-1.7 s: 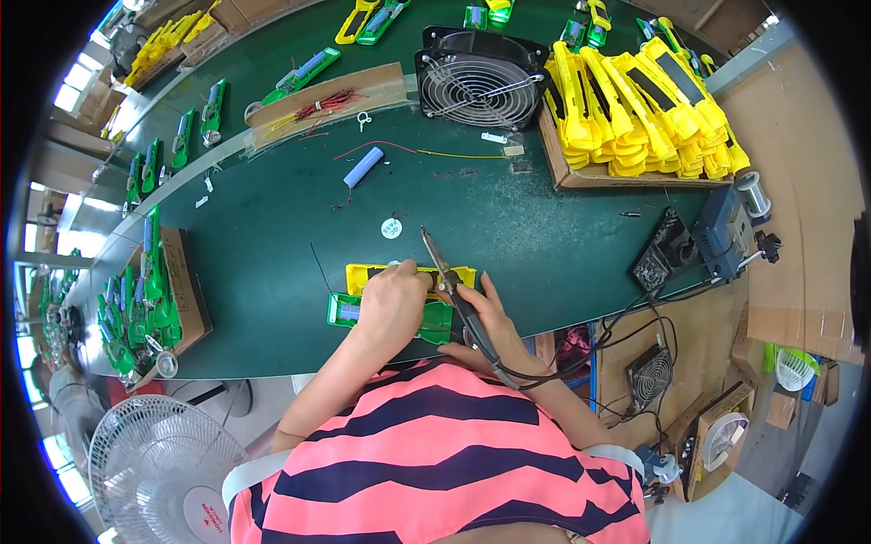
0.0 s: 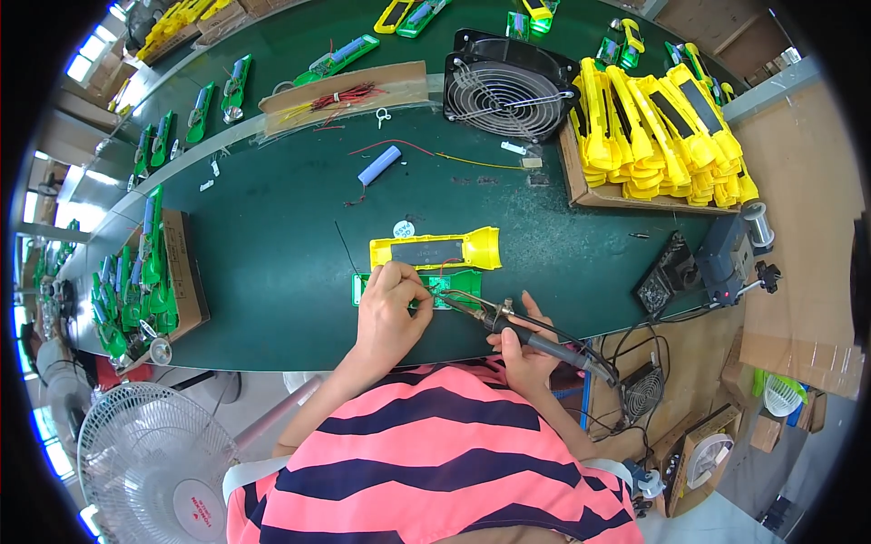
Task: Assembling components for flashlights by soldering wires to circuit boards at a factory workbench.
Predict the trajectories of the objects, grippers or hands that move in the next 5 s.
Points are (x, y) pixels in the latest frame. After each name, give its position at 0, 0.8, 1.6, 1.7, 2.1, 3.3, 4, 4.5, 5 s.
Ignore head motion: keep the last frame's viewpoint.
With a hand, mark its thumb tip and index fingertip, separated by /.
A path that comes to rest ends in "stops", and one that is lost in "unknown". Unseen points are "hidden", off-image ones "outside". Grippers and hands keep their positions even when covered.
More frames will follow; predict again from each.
soldering iron: (524, 336) (539, 338) (535, 341) (536, 342) (533, 339) (534, 337) (543, 332) (576, 323) (622, 313)
yellow flashlight shell with solar panel: (435, 252) (435, 252) (435, 252) (435, 252) (435, 252) (435, 252) (435, 252) (442, 247) (432, 286)
left hand: (421, 299)/(418, 299) (421, 295)/(418, 291) (382, 301)/(367, 303) (364, 298)/(351, 299) (407, 306)/(412, 292) (417, 323)/(429, 305) (419, 322)/(431, 305) (390, 254)/(393, 238) (387, 312)/(375, 293)
right hand: (501, 331)/(510, 313) (516, 335)/(523, 317) (511, 338)/(521, 322) (511, 339)/(521, 323) (514, 335)/(520, 320) (513, 334)/(518, 319) (519, 330)/(526, 314) (557, 319)/(566, 304) (609, 305)/(617, 293)

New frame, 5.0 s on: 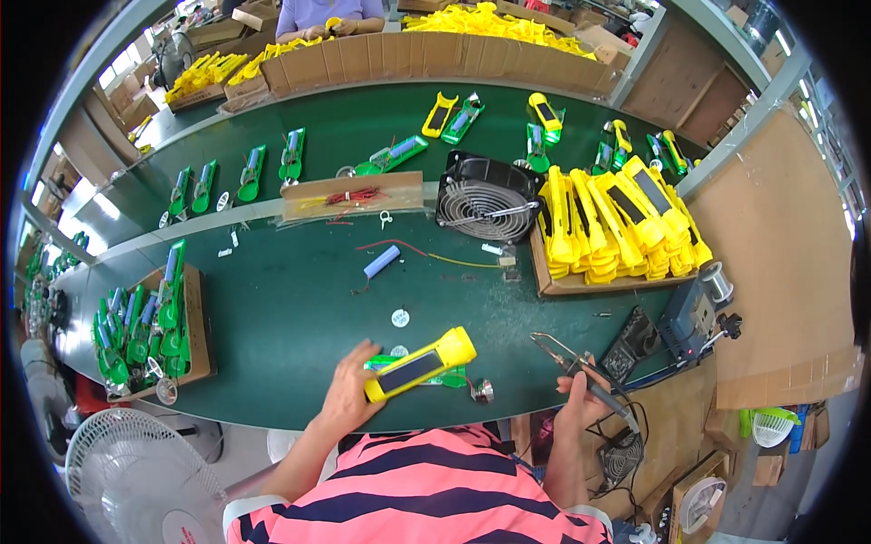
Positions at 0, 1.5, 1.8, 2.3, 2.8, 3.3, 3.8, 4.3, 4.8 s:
soldering iron: (588, 379) (719, 259) (584, 354) (538, 364) (515, 370) (537, 358) (515, 365) (476, 349) (491, 379)
yellow flashlight shell with solar panel: (419, 366) (368, 120) (368, 120) (368, 120) (367, 114) (428, 360) (418, 332) (417, 333) (435, 358)
green flashlight half with battery and circuit board: (419, 373) (378, 121) (378, 121) (378, 121) (376, 119) (424, 377) (419, 374) (426, 372) (415, 384)
yellow flashlight shell with solar panel: hidden (678, 202) (519, 322) (501, 328) (489, 343) (508, 330) stops
green flashlight half with battery and circuit board: (291, 154) (287, 155) (289, 197) (271, 308) stops
left hand: (379, 388)/(370, 369) (295, 133)/(284, 103) (265, 181)/(258, 170) (297, 250)/(303, 225) (362, 146)/(345, 129) (383, 379)/(404, 337) (354, 309)/(346, 311) (411, 384)/(417, 365) (384, 351)/(384, 347)
right hand: (575, 374)/(582, 363) (701, 249)/(710, 236) (568, 336)/(576, 325) (523, 368)/(537, 350) (511, 385)/(514, 363) (530, 371)/(535, 344) (509, 373)/(516, 356) (475, 352)/(470, 334) (485, 392)/(489, 372)

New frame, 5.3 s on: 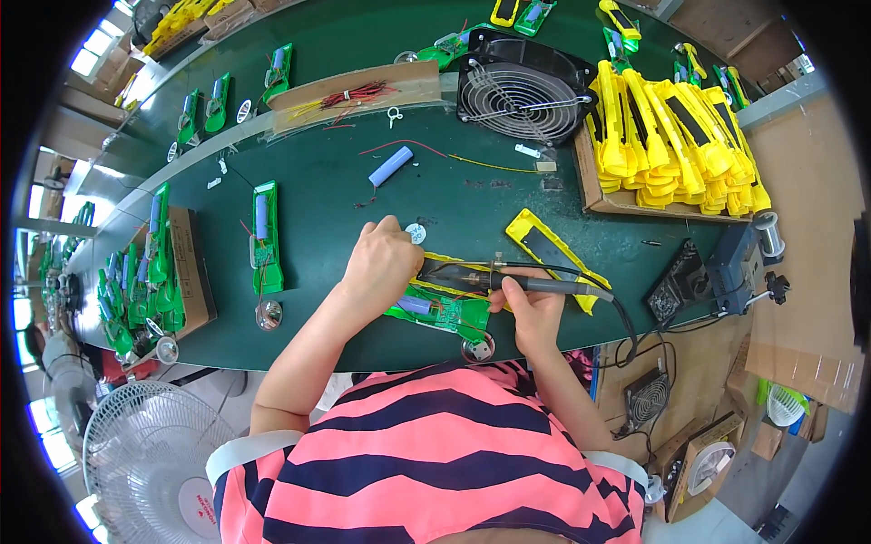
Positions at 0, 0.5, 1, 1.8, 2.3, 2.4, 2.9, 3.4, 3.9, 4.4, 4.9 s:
soldering iron: (517, 283) (510, 281) (555, 303) (571, 295) (578, 294) (578, 295) (570, 291) (573, 299) (565, 304) (572, 291) (581, 300)
yellow flashlight shell with solar panel: (460, 277) (460, 277) (460, 277) (460, 277) (460, 277) (460, 277) (435, 290) (409, 17) (411, 5) (425, 10) (425, 10)
green flashlight half with battery and circuit board: (435, 311) (435, 311) (435, 311) (435, 311) (435, 311) (435, 311) (435, 320) (430, 48) (422, 13) (437, 20) (437, 20)
green flashlight half with battery and circuit board: (265, 237) (265, 237) (265, 237) (265, 237) (265, 237) (265, 237) (265, 237) (265, 237) (269, 240) (272, 244) (437, 315)
left hand: (408, 267)/(409, 269) (407, 268)/(407, 269) (408, 266)/(406, 270) (402, 266)/(402, 268) (406, 262)/(403, 261) (404, 254)/(405, 243) (387, 317)/(383, 297) (367, 108)/(340, 68) (394, 46)/(377, 23) (273, 244)/(287, 235) (420, 314)/(434, 290)
right hand: (505, 281)/(504, 269) (491, 280)/(492, 270) (540, 306)/(545, 288) (544, 309)/(573, 281) (552, 303)/(581, 277) (553, 304)/(582, 277) (550, 302)/(576, 274) (558, 304)/(577, 281) (551, 313)/(570, 291) (563, 299)/(577, 278) (577, 304)/(584, 285)

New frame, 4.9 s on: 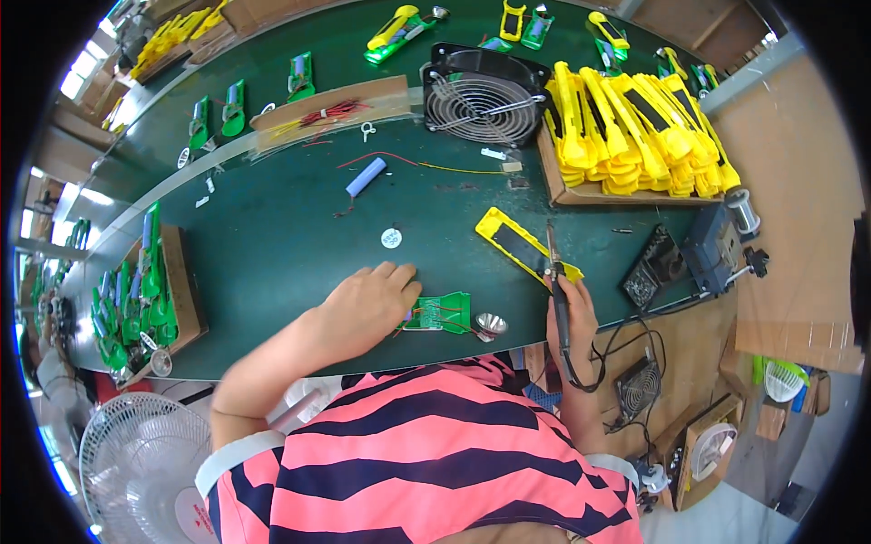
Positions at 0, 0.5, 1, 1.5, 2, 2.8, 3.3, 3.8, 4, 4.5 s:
soldering iron: (558, 294) (507, 289) (495, 294) (485, 287) (511, 295) (511, 297) (497, 287) (527, 290) (513, 286) (512, 290)
yellow flashlight shell with solar panel: (525, 248) (458, 264) (438, 292) (438, 292) (438, 292) (443, 295) (426, 289) (410, 287) stops
green flashlight half with battery and circuit board: (415, 313) (398, 315) stops
left hand: (400, 316)/(413, 292) (442, 320)/(449, 310) (381, 286)/(386, 287) (383, 291)/(389, 288) (379, 293)/(383, 294) (389, 295)/(395, 287) (435, 317)/(444, 308) (418, 295)/(421, 294) stops
right hand: (555, 299)/(559, 279) (503, 297)/(504, 278) (486, 296)/(485, 283) (472, 288)/(470, 281) (498, 299)/(499, 283) (493, 320)/(508, 283) (480, 317)/(494, 277) (509, 298)/(512, 280) (499, 291)/(499, 279) (493, 297)/(494, 283)

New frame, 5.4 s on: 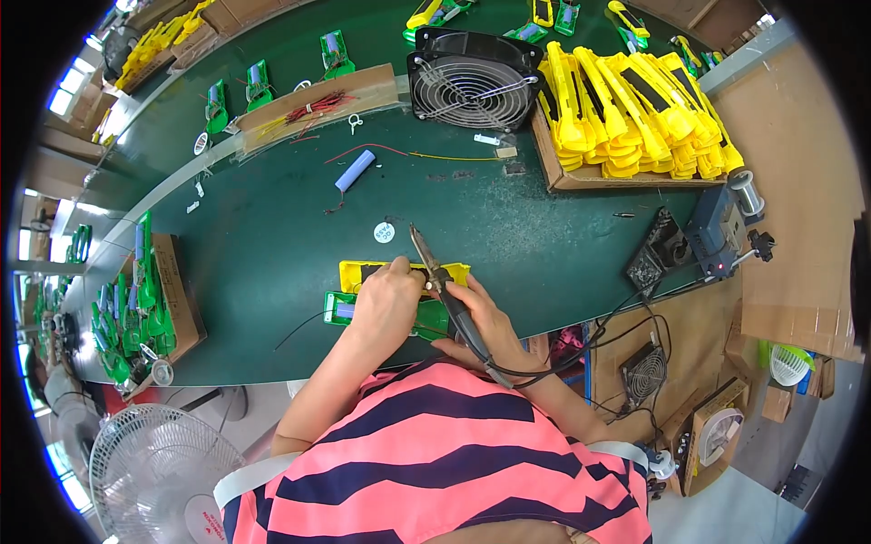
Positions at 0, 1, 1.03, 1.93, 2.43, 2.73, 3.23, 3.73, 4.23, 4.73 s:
soldering iron: (449, 302) (520, 338) (520, 339) (517, 336) (525, 334) (519, 336) (523, 337) (524, 335) (521, 335) (542, 330)
yellow flashlight shell with solar panel: (404, 277) (423, 250) stops
left hand: (409, 291)/(414, 288) (428, 302)/(427, 296) (428, 303)/(427, 297) (417, 300)/(415, 297) (417, 296)/(416, 290) (409, 323)/(385, 329) (409, 326)/(421, 305) (419, 315)/(425, 300) stops
right hand: (439, 342)/(449, 285) (504, 337)/(507, 323) (504, 337)/(507, 323) (496, 334)/(503, 320) (508, 332)/(513, 317) (505, 335)/(510, 320) (501, 336)/(508, 320) (502, 335)/(510, 320) (499, 335)/(505, 317) (517, 328)/(521, 312)

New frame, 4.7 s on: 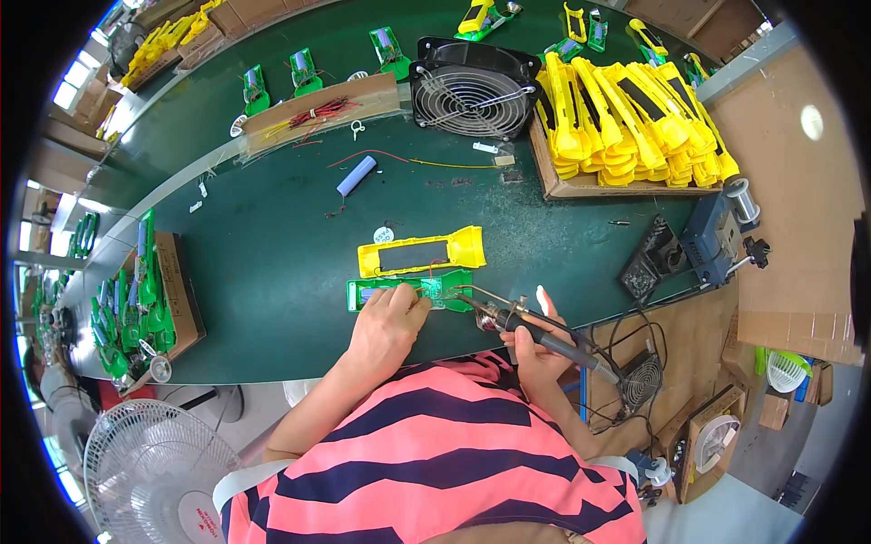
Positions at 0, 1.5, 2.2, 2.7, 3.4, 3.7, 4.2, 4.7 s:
soldering iron: (536, 333) (723, 188) (735, 197) (538, 290) (491, 319) (488, 286) (483, 291) (493, 294)
yellow flashlight shell with solar panel: (422, 253) (360, 33) (365, 27) stops
green flashlight half with battery and circuit board: (411, 292) (374, 45) (380, 36) stops
yellow flashlight shell with solar panel: hidden (680, 100) (687, 108) (484, 249) (429, 291) stops
green flashlight half with battery and circuit board: (303, 73) (303, 73) (336, 71) (388, 304) (395, 325) stops
left hand: (415, 317)/(421, 302) (373, 61)/(343, 53) (325, 98)/(327, 70) (421, 337)/(425, 267) (375, 280)/(374, 278) (381, 285)/(381, 285) stops
right hand: (512, 331)/(516, 316) (700, 158)/(702, 138) (705, 171)/(708, 151) (527, 287)/(531, 270) (478, 322)/(482, 302) (475, 286)/(474, 276) (465, 291)/(465, 283) (475, 296)/(474, 285)

